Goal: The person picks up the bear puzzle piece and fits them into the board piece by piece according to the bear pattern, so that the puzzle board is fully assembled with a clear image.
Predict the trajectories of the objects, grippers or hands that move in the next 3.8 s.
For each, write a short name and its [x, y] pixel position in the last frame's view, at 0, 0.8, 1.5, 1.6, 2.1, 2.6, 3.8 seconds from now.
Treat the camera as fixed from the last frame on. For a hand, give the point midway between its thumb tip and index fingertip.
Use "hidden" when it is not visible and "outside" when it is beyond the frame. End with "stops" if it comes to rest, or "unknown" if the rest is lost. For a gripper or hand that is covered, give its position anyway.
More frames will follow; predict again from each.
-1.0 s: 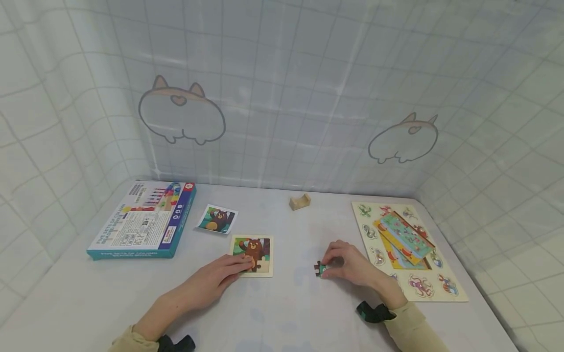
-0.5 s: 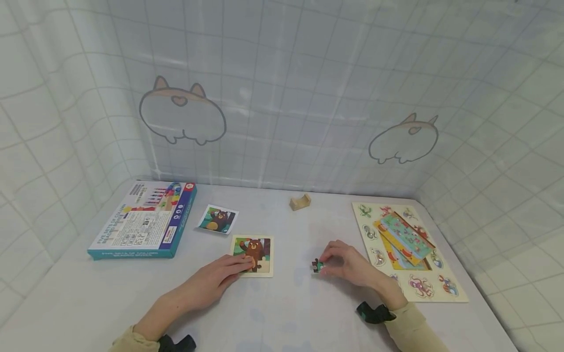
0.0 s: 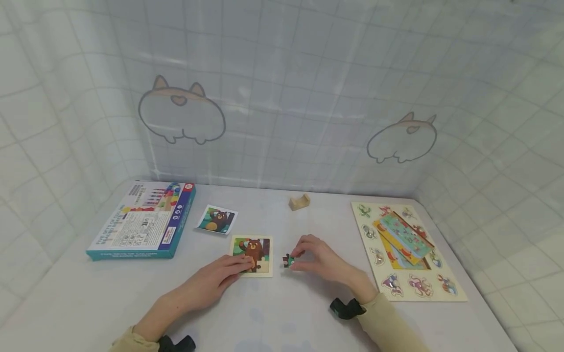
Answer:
small green and brown bear puzzle piece: [288, 260] [264, 263] stops
right hand: [283, 267] [256, 269] [256, 269] [257, 268] [256, 269] [255, 267] [258, 270]

